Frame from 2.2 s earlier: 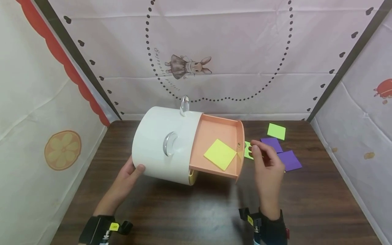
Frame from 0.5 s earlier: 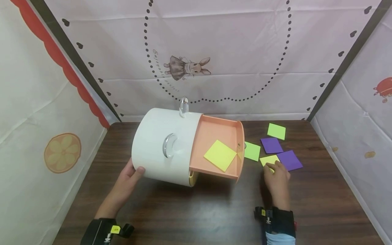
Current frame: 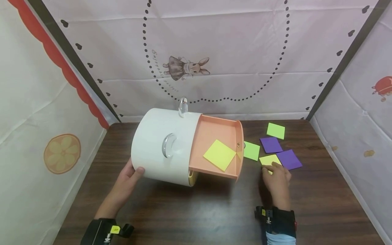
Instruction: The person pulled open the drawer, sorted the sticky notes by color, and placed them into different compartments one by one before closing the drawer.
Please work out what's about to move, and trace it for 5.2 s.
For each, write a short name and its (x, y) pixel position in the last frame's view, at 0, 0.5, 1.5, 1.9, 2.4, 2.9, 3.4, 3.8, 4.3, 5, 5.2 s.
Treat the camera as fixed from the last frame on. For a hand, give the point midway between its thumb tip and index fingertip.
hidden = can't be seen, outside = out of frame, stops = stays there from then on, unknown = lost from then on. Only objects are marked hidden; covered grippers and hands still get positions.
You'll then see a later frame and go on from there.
yellow sticky note pad: (270, 162) (267, 165) (268, 168) (267, 170) (268, 166) (271, 161) (272, 159) (274, 154) (276, 151) (273, 149) (273, 149)
right hand: (257, 167) (257, 164) (262, 171) (266, 168) (270, 162) (272, 159) (273, 158) (274, 156) (277, 153) (275, 151) (275, 150)

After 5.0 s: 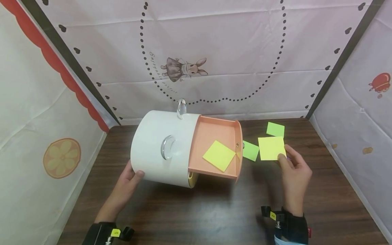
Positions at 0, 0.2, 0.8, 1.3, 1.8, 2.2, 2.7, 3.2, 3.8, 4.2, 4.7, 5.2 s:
yellow sticky note pad: (272, 148) (272, 148) (274, 147) (273, 147) (271, 144) (269, 142) (268, 142) (269, 142) (266, 143) (260, 145) (257, 144) (255, 142)
right hand: (274, 150) (274, 149) (277, 149) (276, 148) (274, 148) (272, 147) (270, 147) (272, 147) (271, 147) (265, 147) (263, 148) (262, 147)

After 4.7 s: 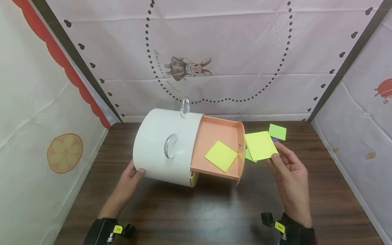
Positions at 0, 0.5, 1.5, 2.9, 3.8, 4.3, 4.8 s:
yellow sticky note pad: (261, 146) (259, 144) (252, 143) (248, 143) (245, 143) (243, 143) (241, 143)
right hand: (266, 149) (265, 148) (258, 147) (254, 147) (250, 147) stops

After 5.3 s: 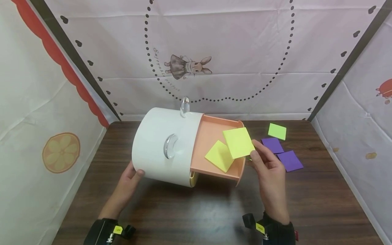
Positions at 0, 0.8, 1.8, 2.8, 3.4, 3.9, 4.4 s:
yellow sticky note pad: (239, 143) (236, 143) (233, 144) (227, 152) (223, 157) stops
right hand: (245, 147) (244, 145) (241, 145) (235, 147) (243, 147) (240, 146) (240, 146)

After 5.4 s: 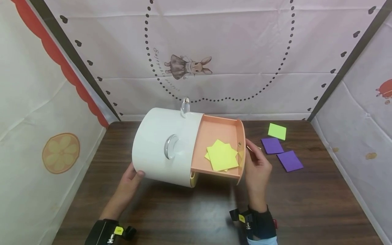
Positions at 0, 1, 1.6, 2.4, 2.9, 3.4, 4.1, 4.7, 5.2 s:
pink drawer: (219, 146) (213, 148) (212, 147) (210, 145) (208, 144) (213, 145) (218, 148) stops
white drawer box with clear ears: (167, 146) (168, 146) (168, 147) (168, 146) (168, 146) (173, 148) (181, 149) (184, 150) (184, 150)
left hand: (138, 158) (138, 158) (137, 159) (138, 159) (139, 159) (143, 161) (151, 165) (155, 167) (153, 167)
right hand: (237, 144) (226, 146) (226, 147) (222, 143) (217, 141) (222, 143) stops

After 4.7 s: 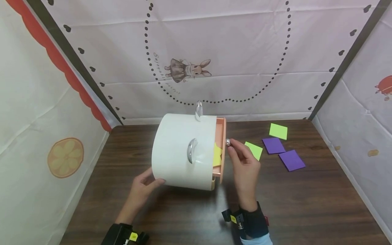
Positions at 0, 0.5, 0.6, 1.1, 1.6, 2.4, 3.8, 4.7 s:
yellow drawer: (213, 184) (213, 184) (213, 184) (213, 184) (213, 184) (213, 184) (224, 162) (227, 159)
right hand: (223, 144) (221, 144) (221, 144) (220, 145) (219, 146) (214, 151) (217, 151) (221, 152)

